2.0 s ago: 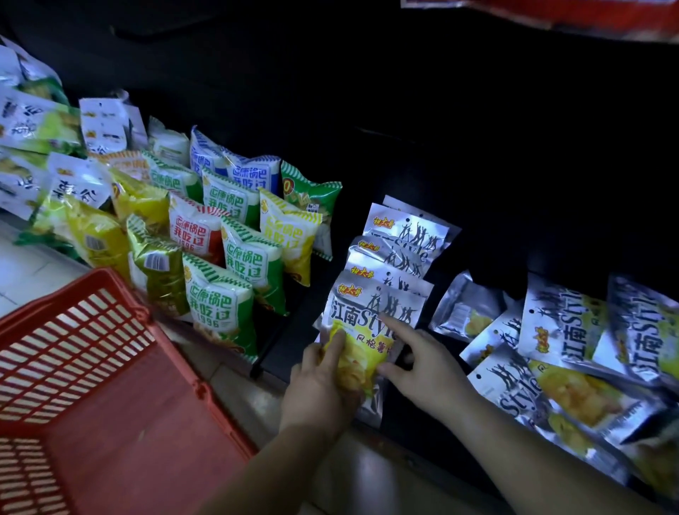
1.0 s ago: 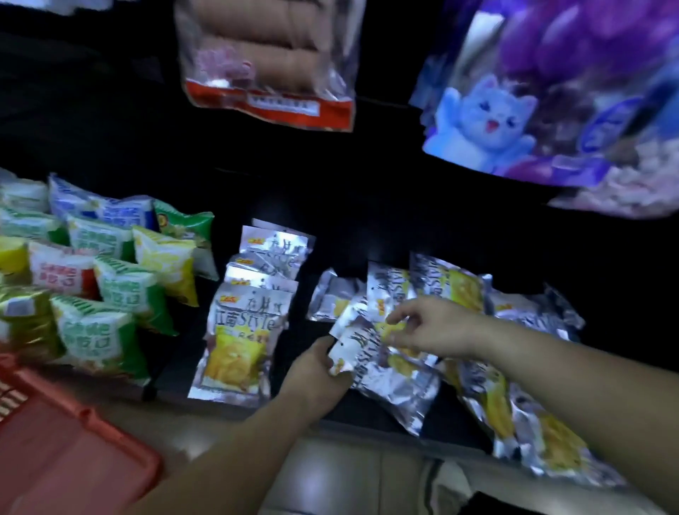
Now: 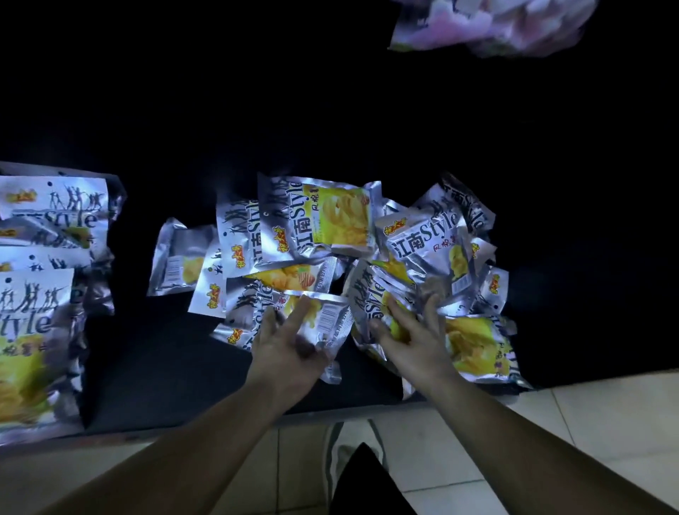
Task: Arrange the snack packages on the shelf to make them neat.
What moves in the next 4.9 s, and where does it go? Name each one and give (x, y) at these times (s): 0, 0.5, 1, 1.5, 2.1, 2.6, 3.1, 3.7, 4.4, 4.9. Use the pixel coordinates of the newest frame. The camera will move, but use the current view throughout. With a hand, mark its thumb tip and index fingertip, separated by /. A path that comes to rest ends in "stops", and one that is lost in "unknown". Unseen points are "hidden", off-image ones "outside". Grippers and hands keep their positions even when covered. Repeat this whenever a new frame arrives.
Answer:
silver and yellow chip packet: (477, 348) (477, 348) (494, 370) (452, 362) (444, 367) (452, 372) (401, 312) (294, 312) (247, 294) (228, 260)
silver and yellow chip packet: (292, 322) (303, 320) (282, 331) (315, 353) stops
silver and yellow chip packet: (430, 246) (429, 281) (434, 287) stops
silver and yellow chip packet: (382, 313) (393, 342) (401, 330) (401, 330) (401, 330) (401, 330) hidden hidden hidden hidden
left hand: (328, 349)/(309, 297) (335, 343)/(321, 290) (331, 341)/(336, 312) (417, 393)/(439, 375) (413, 393)/(430, 384) (469, 383)/(454, 339) (424, 360)/(444, 269) (154, 321)/(164, 277) outside/(30, 238) outside
right hand: (369, 322)/(383, 295) (393, 321)/(397, 308) (420, 335)/(424, 329) (457, 371)/(493, 368) (462, 400)/(479, 378) (501, 405)/(524, 366) (471, 342)/(483, 298) (236, 338)/(236, 275) (58, 332)/(71, 241) (124, 391)/(73, 251)

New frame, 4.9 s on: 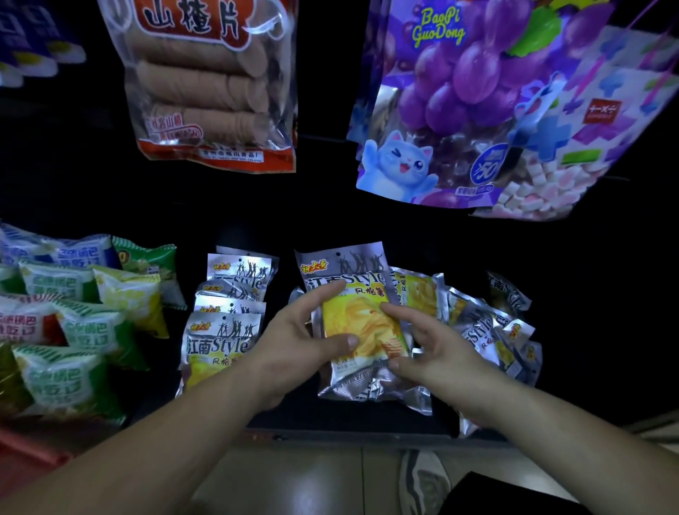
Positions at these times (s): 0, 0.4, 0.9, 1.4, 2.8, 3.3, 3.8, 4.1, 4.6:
silver and yellow chip packet: (355, 316) (366, 323) (350, 341) (311, 360) (320, 304) (309, 285) (308, 271) stops
left hand: (358, 339)/(348, 279) (355, 363)/(358, 299) (308, 321)/(307, 299) (294, 361)/(290, 359) (295, 299)/(294, 295) (290, 279)/(287, 273) (260, 286)/(265, 269) (303, 321)/(308, 305) (322, 322)/(321, 305)
right hand: (385, 363)/(379, 305) (390, 359)/(389, 326) (366, 369)/(357, 304) (367, 351)/(355, 328) (385, 352)/(369, 313) (319, 302)/(336, 295) (333, 289)/(325, 270) (334, 281)/(324, 264) (334, 305)/(329, 295)

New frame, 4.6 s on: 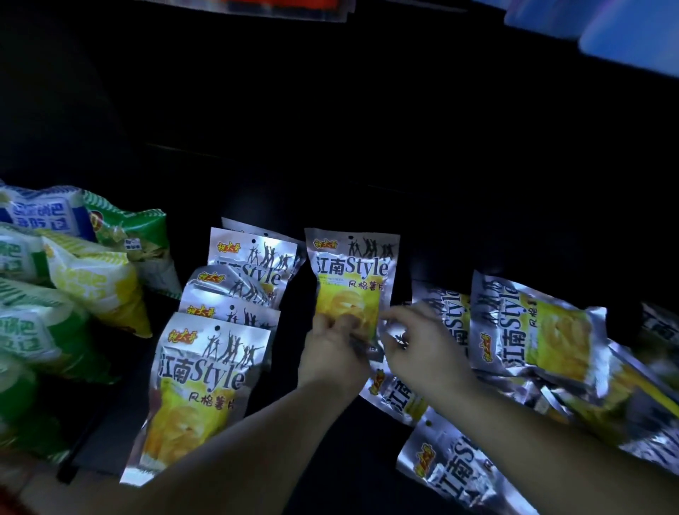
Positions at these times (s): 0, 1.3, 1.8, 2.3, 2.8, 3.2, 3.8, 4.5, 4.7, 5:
silver and yellow chip packet: (350, 285) (362, 252) stops
silver and yellow chip packet: (462, 467) (468, 490) (368, 375) (361, 362) (341, 336) (332, 328) (332, 317) (334, 308) (332, 305) (333, 311)
silver and yellow chip packet: (398, 393) (398, 393) (398, 393) (398, 393) (398, 393) (398, 393) (427, 426) (470, 444) (493, 449) (450, 434)
silver and yellow chip packet: (335, 346) (335, 346) (335, 346) (335, 346) (335, 346) (335, 346) (335, 346) (335, 346) (335, 346) (416, 373)
silver and yellow chip packet: (539, 334) (539, 334) (539, 334) (539, 334) (539, 334) (539, 334) (539, 334) (575, 349) (604, 352) (589, 364)
silver and yellow chip packet: (443, 313) (443, 313) (443, 313) (443, 313) (443, 313) (443, 313) (443, 313) (470, 327) (488, 327) (487, 327)
left hand: (360, 351)/(361, 322) (430, 458)/(429, 457) (358, 352)/(368, 346) (319, 372)/(326, 366) (304, 358)/(321, 336) (330, 382)/(352, 343) (330, 404)/(357, 340) (335, 390)/(362, 324) (333, 389)/(358, 323) (340, 396)/(365, 327)
right hand: (383, 331)/(376, 312) (450, 419)/(450, 416) (398, 471)/(391, 392) (411, 354)/(411, 349) (367, 366)/(388, 300) (357, 335)/(362, 301) (389, 393)/(387, 333) (432, 427)/(402, 361) (466, 433)/(422, 375) (424, 426)/(389, 375)

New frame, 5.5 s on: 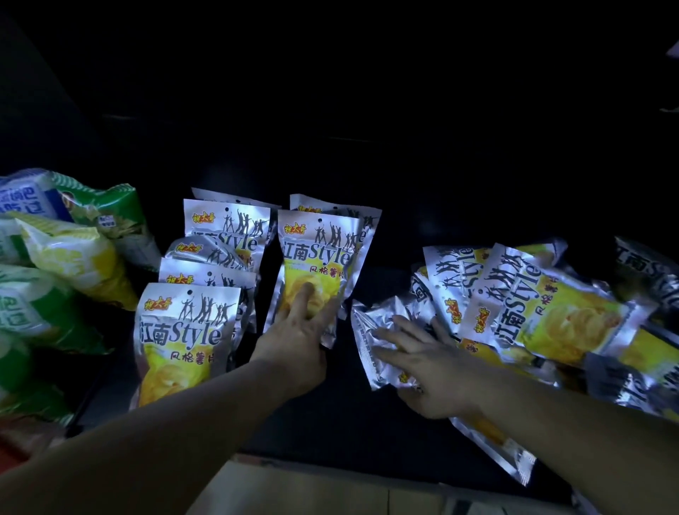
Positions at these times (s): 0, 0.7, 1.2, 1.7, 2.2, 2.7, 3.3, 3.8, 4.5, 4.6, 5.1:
silver and yellow chip packet: (312, 271) (307, 276) (305, 274) (308, 259) (318, 252) (321, 211) stops
silver and yellow chip packet: (472, 419) (454, 424) (434, 393) (434, 393) (434, 393) (434, 393) (465, 399) (377, 356) (318, 290) stops
silver and yellow chip packet: (387, 334) (391, 344) (380, 347) stops
left hand: (314, 352)/(338, 287) (331, 327)/(337, 281) (324, 316)/(313, 273) (332, 322)/(321, 276) (332, 315)/(322, 275) (332, 339)/(339, 340) (407, 365)/(412, 365) (352, 304)/(345, 309) (304, 331)/(305, 294) (315, 336)/(309, 290) (321, 332)/(309, 290)
right hand: (400, 385)/(371, 343) (400, 360)/(394, 310) (316, 265)/(333, 232) (313, 259)/(312, 233) (331, 261)/(331, 225) (370, 318)/(365, 313) (466, 365)/(453, 339) (389, 343)/(388, 299) (340, 278)/(333, 258) (343, 283)/(330, 257) (343, 287)/(329, 265)

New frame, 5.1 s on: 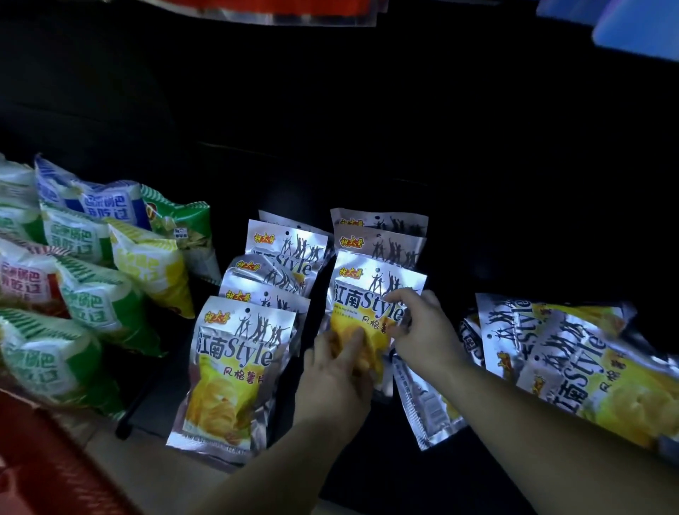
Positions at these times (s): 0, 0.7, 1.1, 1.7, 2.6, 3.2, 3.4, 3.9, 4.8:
silver and yellow chip packet: (430, 404) (430, 404) (430, 404) (478, 396) (518, 468) (473, 482) (414, 449) (374, 399) (395, 362)
silver and yellow chip packet: (605, 382) (605, 382) (605, 382) (617, 377) (648, 401) (607, 446) stops
left hand: (369, 368)/(361, 323) (370, 362)/(363, 316) (364, 365)/(357, 318) (480, 461)/(490, 406) (485, 453)/(525, 437) (409, 460)/(440, 444) (436, 466)/(425, 414) (347, 404)/(326, 418) (356, 436)/(349, 412)
right hand: (394, 324)/(383, 301) (393, 331)/(383, 297) (442, 342)/(431, 313) (540, 401)/(524, 363) (544, 408)/(533, 366) (482, 442)/(498, 415) (434, 428)/(430, 409) (384, 426)/(407, 419) (388, 378)/(406, 356)

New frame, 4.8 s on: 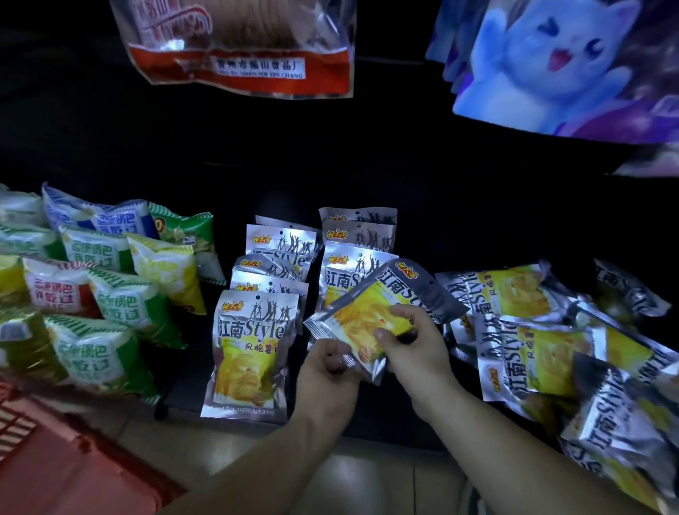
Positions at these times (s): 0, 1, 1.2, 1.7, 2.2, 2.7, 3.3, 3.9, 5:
silver and yellow chip packet: (382, 315) (352, 324) (353, 319) (356, 316) (349, 326) (355, 327) stops
silver and yellow chip packet: (621, 416) (621, 416) (621, 416) (621, 416) (621, 416) (621, 416) (589, 415) (558, 343) (404, 365)
left hand: (359, 373)/(352, 355) (347, 374)/(350, 331) (348, 375)/(349, 329) (355, 360)/(353, 322) (361, 369)/(358, 328) (511, 394)/(503, 392) (568, 422)/(579, 430) (592, 332)/(592, 335) (396, 383)/(398, 368)
right hand: (378, 325)/(389, 307) (364, 344)/(344, 325) (372, 327)/(363, 300) (381, 322)/(382, 295) (398, 347)/(397, 348) (536, 378)/(536, 383) (633, 458)/(621, 436) (629, 422)/(663, 426) (466, 332)/(491, 327)

